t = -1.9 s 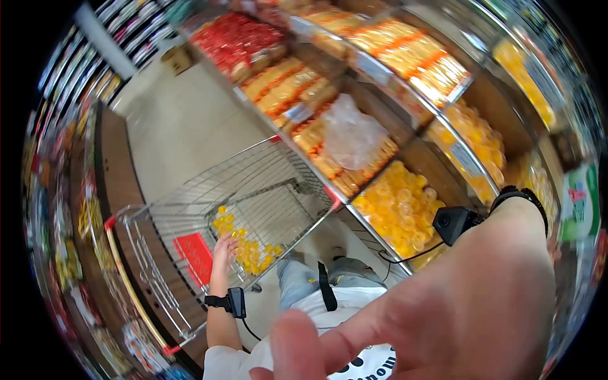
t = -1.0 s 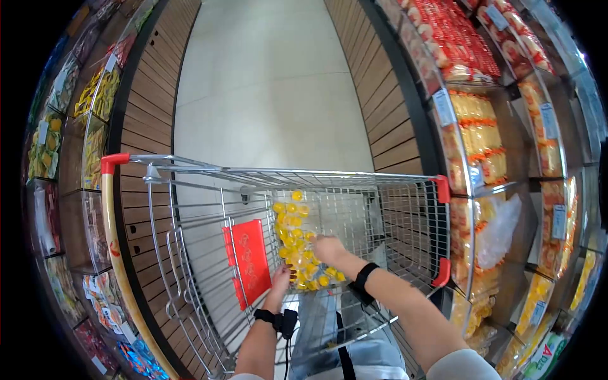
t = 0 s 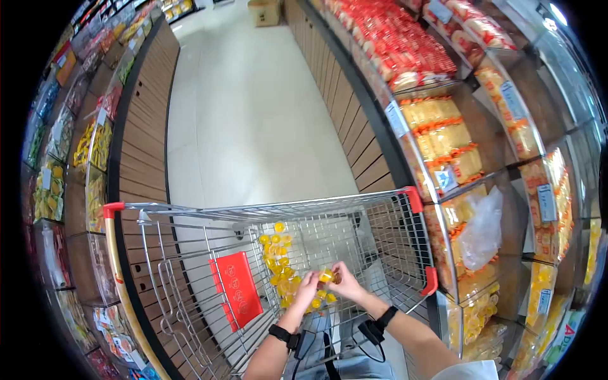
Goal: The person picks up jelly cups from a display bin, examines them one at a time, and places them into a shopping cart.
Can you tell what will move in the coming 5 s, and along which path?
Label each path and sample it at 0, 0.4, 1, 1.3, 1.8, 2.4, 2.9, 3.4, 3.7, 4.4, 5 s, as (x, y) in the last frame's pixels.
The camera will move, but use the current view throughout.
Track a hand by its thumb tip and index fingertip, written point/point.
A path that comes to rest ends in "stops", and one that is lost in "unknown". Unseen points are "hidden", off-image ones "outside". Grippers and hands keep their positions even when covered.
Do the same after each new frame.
yellow jelly cup: (326, 276) (438, 343) outside hidden hidden hidden (522, 351) (460, 336) hidden hidden hidden
left hand: (318, 275)/(321, 272) (440, 347)/(433, 344) unknown
right hand: (328, 282)/(334, 271) (429, 351)/(441, 331) outside unknown

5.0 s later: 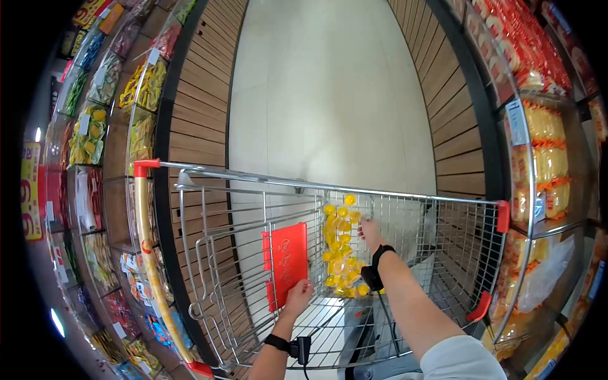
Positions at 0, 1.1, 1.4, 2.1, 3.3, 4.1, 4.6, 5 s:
left hand: (309, 287)/(310, 285) outside unknown
right hand: (360, 218)/(358, 225) outside unknown

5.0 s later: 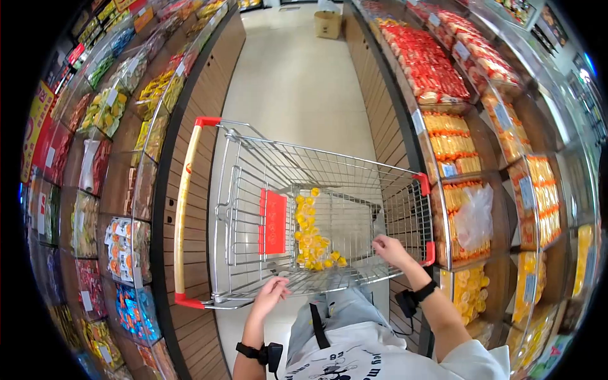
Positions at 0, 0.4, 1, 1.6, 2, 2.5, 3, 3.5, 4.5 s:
yellow jelly cup: hidden hidden (328, 242) (313, 213) (278, 327) outside outside (437, 335) hidden
left hand: (283, 283)/(287, 283) (297, 247)/(298, 248) (304, 259)/(305, 259) (297, 217)/(303, 223) (274, 310)/(265, 314) outside outside (429, 335)/(422, 336) (339, 321)/(340, 320)
right hand: (375, 246)/(376, 245) (331, 230)/(336, 234) (329, 239)/(332, 243) (322, 207)/(328, 211) (291, 322)/(301, 328) outside outside (445, 340)/(438, 345) (468, 295)/(469, 293)

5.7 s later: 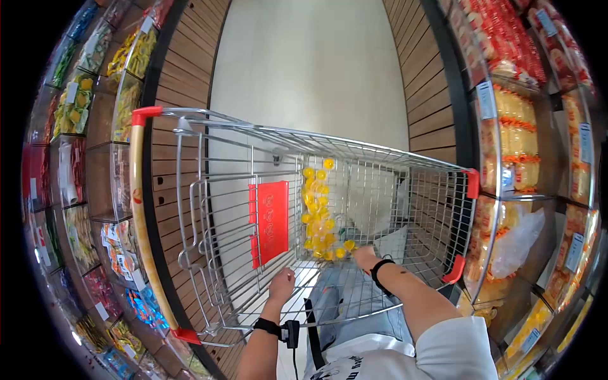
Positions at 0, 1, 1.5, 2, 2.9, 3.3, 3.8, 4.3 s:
yellow jelly cup: hidden (285, 317) outside outside outside (495, 316) hidden hidden
left hand: (293, 277)/(293, 275) (275, 322)/(271, 332) outside outside outside (447, 371)/(445, 368) (393, 370)/(393, 365) (272, 343)/(278, 340)
right hand: (360, 258)/(359, 258) (301, 315)/(308, 320) outside outside outside (496, 318)/(492, 316) (485, 327)/(483, 327) (394, 345)/(391, 345)

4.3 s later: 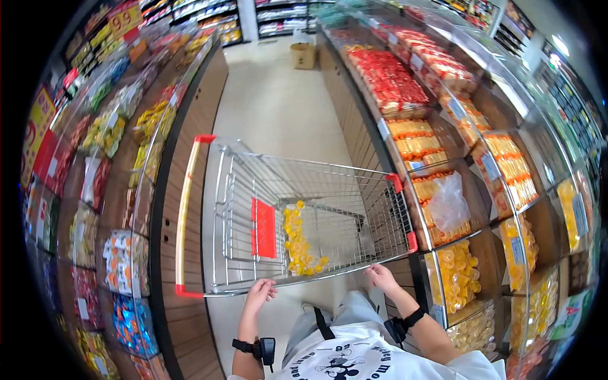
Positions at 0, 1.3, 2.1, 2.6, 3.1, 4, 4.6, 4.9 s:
yellow jelly cup: (300, 204) (301, 202) (243, 262) (223, 326) (295, 329) (464, 278) (466, 265) (475, 275)
left hand: (269, 283)/(274, 284) (288, 245)/(287, 245) (223, 254)/(224, 264) (201, 333)/(205, 345) (278, 343)/(270, 345) (474, 275)/(469, 287) (431, 270)/(428, 275) (386, 275)/(386, 278)
right hand: (369, 270)/(367, 273) (300, 204)/(298, 200) (243, 254)/(233, 262) (226, 338)/(234, 340) (294, 337)/(307, 337) (481, 278)/(474, 283) (474, 266)/(469, 267) (474, 266)/(471, 269)

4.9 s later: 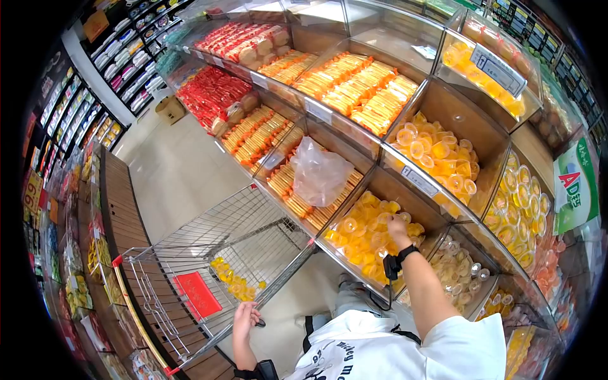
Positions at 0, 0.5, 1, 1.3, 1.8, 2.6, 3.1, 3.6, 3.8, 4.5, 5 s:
yellow jelly cup: (261, 285) (261, 285) (261, 285) (261, 285) (260, 292) (188, 299) (167, 350) (180, 376) (189, 371) (270, 328) (413, 233)
left hand: (249, 304)/(255, 305) (217, 336)/(223, 336) (193, 335)/(198, 334) (195, 317)/(199, 317) (219, 314)/(222, 313) (177, 302)/(178, 304) (158, 357)/(160, 361) outside outside (249, 335)/(247, 334) (250, 298)/(254, 299)
right hand: (389, 216)/(390, 219) (335, 239)/(336, 239) (231, 284)/(235, 283) (240, 280)/(244, 278) (259, 285)/(260, 285) (183, 294)/(187, 296) (159, 349)/(165, 353) (176, 378)/outside (184, 373)/(189, 377) (273, 340)/(279, 337) (409, 239)/(411, 241)

